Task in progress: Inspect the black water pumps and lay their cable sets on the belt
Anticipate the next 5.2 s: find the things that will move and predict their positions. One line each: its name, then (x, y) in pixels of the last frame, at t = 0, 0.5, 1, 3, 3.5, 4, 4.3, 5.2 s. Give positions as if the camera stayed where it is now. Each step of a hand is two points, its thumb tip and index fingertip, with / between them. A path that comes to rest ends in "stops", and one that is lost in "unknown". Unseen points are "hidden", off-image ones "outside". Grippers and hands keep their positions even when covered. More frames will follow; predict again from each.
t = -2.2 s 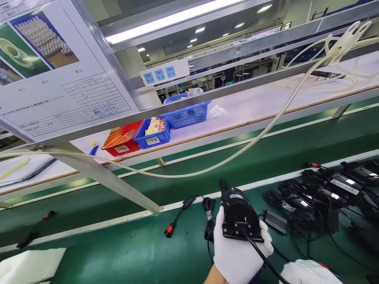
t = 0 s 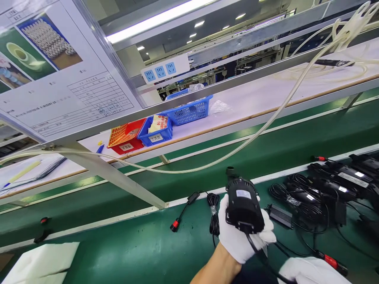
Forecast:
black water pump: (243, 205) (268, 226) (264, 231) (268, 190) (263, 166) (261, 154) stops
coiled black cable: (214, 215) (214, 215) (214, 215) (214, 215) (214, 215) (215, 210) (216, 213) (224, 159)
left hand: (230, 195)/(257, 203) (259, 240)/(241, 214) (260, 248)/(232, 218) (235, 219)/(226, 203) (227, 232)/(219, 218) (211, 225)/(218, 213) (216, 217)/(222, 216) (229, 162)/(221, 162)

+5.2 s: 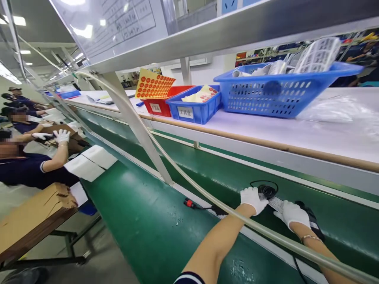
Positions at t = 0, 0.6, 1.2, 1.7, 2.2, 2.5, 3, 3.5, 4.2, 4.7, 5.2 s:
coiled black cable: (264, 193) (243, 189) (228, 183) (221, 178) hidden hidden hidden hidden (216, 164) (215, 173) (215, 173)
black control box with red connector: (218, 210) (214, 202) (207, 195) (210, 194) (208, 182) (204, 179) (200, 183) (196, 180) hidden hidden hidden
left hand: (268, 204)/(256, 193) (216, 210)/(213, 196) (216, 203)/(211, 193) (213, 202)/(211, 192) (201, 187)/(206, 176) (200, 190)/(202, 172) (194, 179)/(197, 177) (192, 178)/(195, 175) (202, 208)/(201, 199) (202, 178)/(202, 175) unknown
right hand: (277, 211)/(284, 209) (217, 202)/(218, 196) (211, 184)/(214, 183) (207, 176)/(209, 172) (208, 180)/(209, 181) (207, 186)/(208, 175) (208, 169)/(203, 177) (206, 164)/(200, 174) (219, 163)/(221, 163) (235, 212)/(238, 211) outside

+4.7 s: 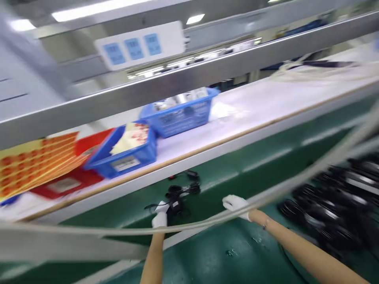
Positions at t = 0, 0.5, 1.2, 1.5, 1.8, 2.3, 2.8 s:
black water pump: hidden (315, 211) (315, 211) (316, 209) (313, 207) (310, 205) (323, 231)
coiled black cable: hidden (312, 217) (329, 220) (282, 242) outside outside outside
black control box with red connector: hidden hidden (373, 251) (364, 260) (300, 281) (278, 278) (240, 255)
right hand: (223, 205)/(224, 202) (348, 247)/(347, 242) (344, 189)/(343, 189) (330, 192)/(330, 188) (325, 204)/(327, 202) (320, 216)/(322, 210) (358, 247)/(336, 232)

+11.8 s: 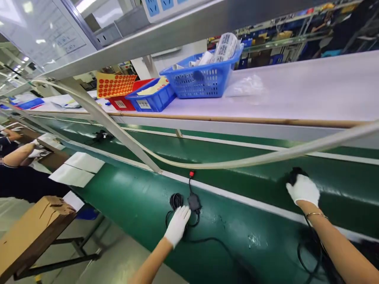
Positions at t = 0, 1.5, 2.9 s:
black water pump: (298, 178) (242, 168) (242, 168)
coiled black cable: (177, 205) (177, 181) hidden
black control box with red connector: (194, 203) (150, 182) (181, 182)
left hand: (182, 224)/(192, 214) (157, 190)/(157, 183) (175, 197)/(178, 170)

